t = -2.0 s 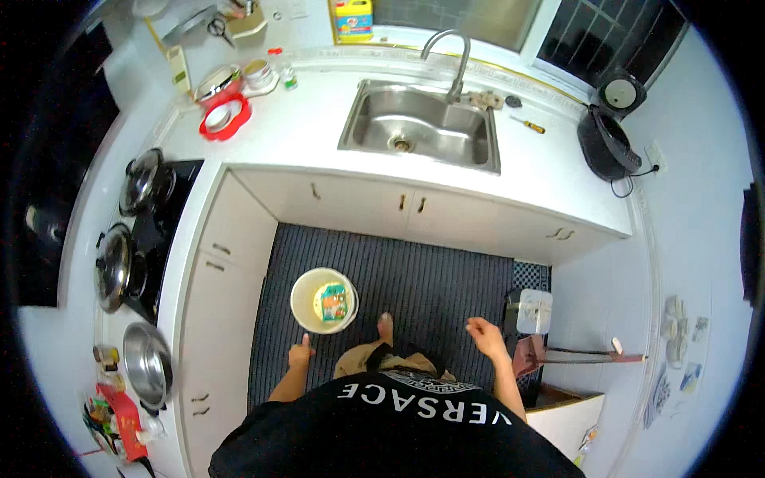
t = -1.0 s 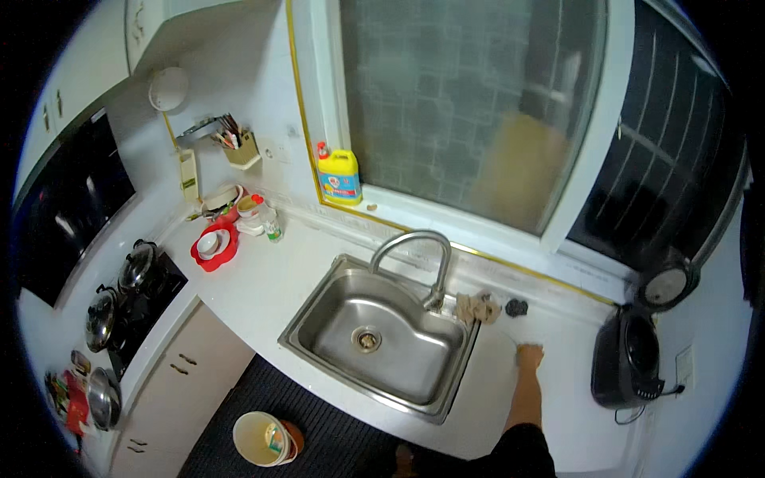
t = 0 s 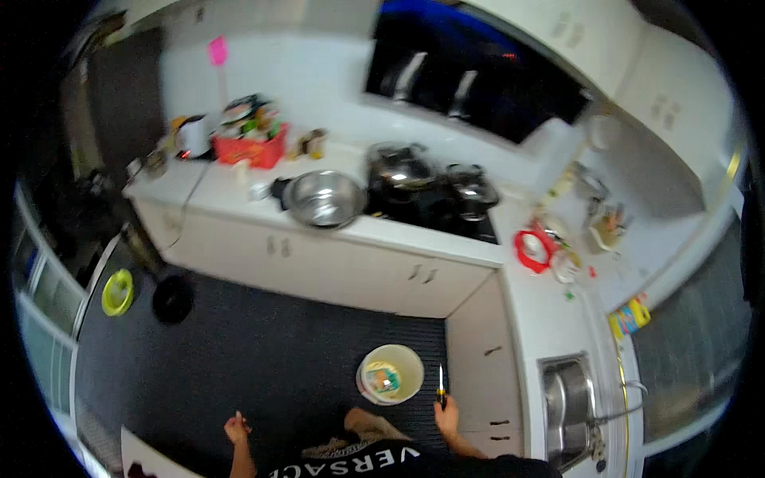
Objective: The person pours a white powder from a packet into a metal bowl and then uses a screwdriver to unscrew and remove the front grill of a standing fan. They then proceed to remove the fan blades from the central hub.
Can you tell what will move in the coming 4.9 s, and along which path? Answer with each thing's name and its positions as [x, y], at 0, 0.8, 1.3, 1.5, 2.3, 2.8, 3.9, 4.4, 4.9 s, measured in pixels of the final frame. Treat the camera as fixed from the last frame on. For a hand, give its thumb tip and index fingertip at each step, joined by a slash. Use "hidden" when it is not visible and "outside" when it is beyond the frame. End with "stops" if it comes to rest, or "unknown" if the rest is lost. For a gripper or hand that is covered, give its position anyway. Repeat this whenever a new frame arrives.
yellow and black screwdriver: [441, 391] [188, 256] [107, 246] [95, 235] [112, 176] [109, 172] [90, 174] [60, 195] [55, 207]
left hand: [233, 408]/[243, 419] [179, 419]/[186, 422] [105, 336]/[109, 335] [96, 302]/[98, 300] [48, 243]/[48, 239] [56, 192]/[58, 186] [80, 202]/[78, 198] [64, 231]/[63, 227] [49, 227]/[47, 218]
right hand: [437, 400]/[444, 393] [219, 281]/[220, 274] [143, 274]/[146, 269] [133, 267]/[136, 261] [126, 186]/[130, 178] [124, 183]/[125, 178] [96, 185]/[95, 186] [82, 200]/[82, 189] [85, 194]/[84, 187]

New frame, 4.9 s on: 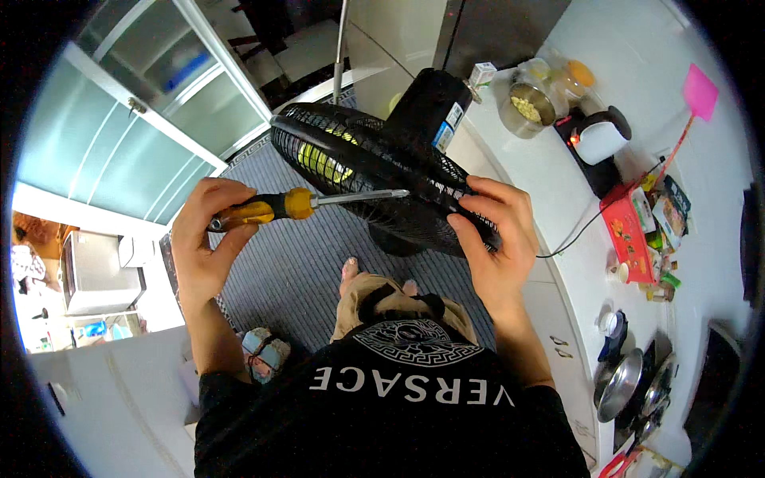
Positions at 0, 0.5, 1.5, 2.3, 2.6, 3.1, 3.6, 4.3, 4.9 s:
yellow and black screwdriver: [299, 203] [338, 168] [351, 146] [342, 133] [337, 136] hidden hidden [338, 140] [358, 154]
left hand: [253, 227]/[245, 194] [275, 172]/[291, 131] [292, 144]/[309, 120] [295, 165]/[325, 119] [295, 157]/[325, 114] unknown
right hand: [457, 213]/[471, 199] [463, 231]/[473, 223] [465, 243]/[484, 236] unknown

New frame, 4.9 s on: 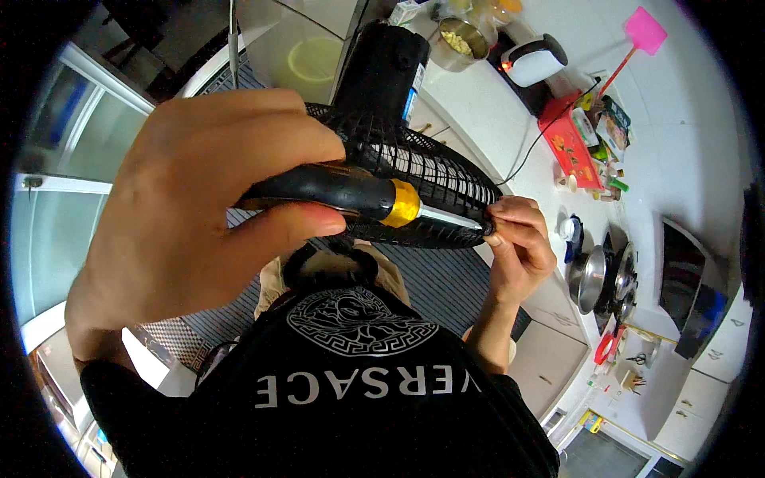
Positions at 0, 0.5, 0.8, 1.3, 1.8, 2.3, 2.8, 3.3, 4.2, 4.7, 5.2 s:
yellow and black screwdriver: [400, 203] [399, 200] [401, 205] [392, 218] [388, 216] [398, 216] [394, 213] [390, 212] [376, 199] [340, 188] [345, 185]
left hand: [303, 223]/[322, 146] [309, 195]/[341, 145] [313, 215]/[336, 157] [309, 255]/[312, 187] [298, 231]/[286, 187] [292, 237]/[286, 187] [308, 211]/[299, 161] [279, 209]/[283, 157] [295, 196]/[266, 121] [230, 143]/[227, 137] [239, 215]/[220, 122]

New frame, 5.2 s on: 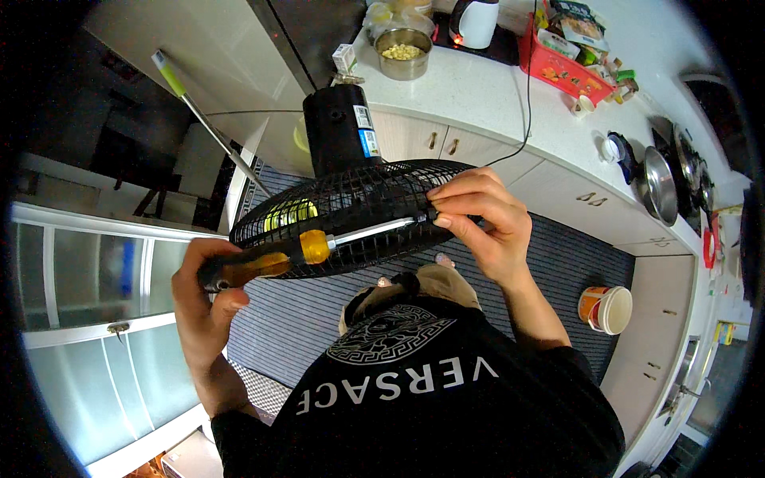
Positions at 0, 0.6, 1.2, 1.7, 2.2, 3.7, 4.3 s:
left hand: [241, 295]/[224, 246] [246, 299]/[220, 250] [257, 304]/[226, 251] [228, 262]/[238, 242] [243, 286]/[231, 253] [221, 295]/[233, 256] [240, 294]/[205, 258]

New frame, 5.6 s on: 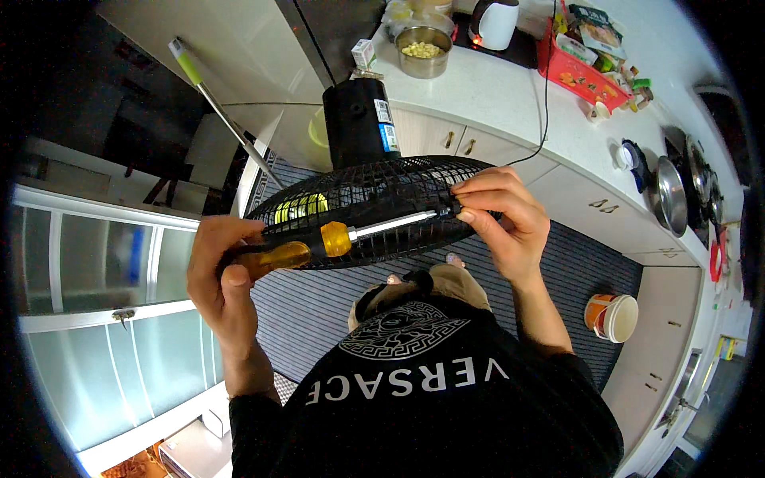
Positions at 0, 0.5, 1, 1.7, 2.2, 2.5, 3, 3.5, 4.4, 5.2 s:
left hand: [247, 267]/[245, 225] [268, 287]/[233, 246] [243, 263]/[256, 235] [253, 281]/[249, 241] [253, 279]/[231, 231] [240, 289]/[239, 244] [237, 270]/[253, 238] [236, 271]/[238, 237] [242, 275]/[251, 244] [244, 277]/[246, 238]

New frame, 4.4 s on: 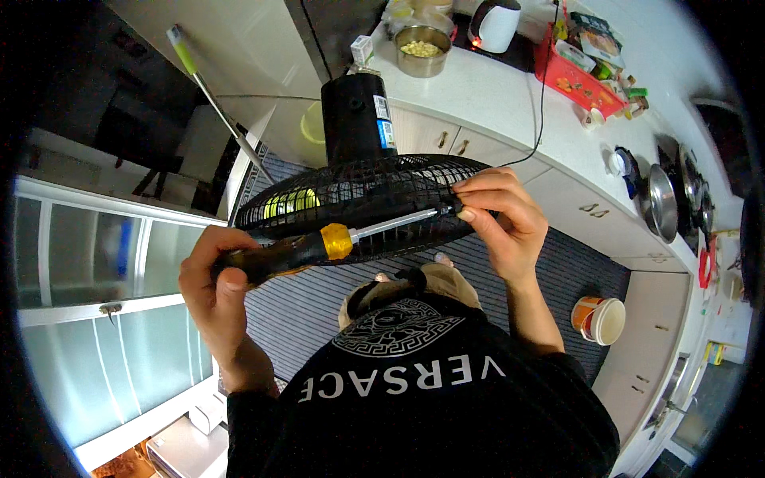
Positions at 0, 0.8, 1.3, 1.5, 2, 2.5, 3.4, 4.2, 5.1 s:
yellow and black screwdriver: [336, 240] [337, 236] [337, 236] [336, 227] [335, 232] [327, 231] [323, 228] [317, 223] [320, 230]
left hand: [238, 273]/[246, 240] [240, 274]/[240, 233] [251, 280]/[229, 233] [253, 266]/[233, 232] [230, 270]/[228, 213] [215, 253]/[236, 224] [216, 250]/[233, 218] [230, 246]/[231, 207] [230, 256]/[234, 218]

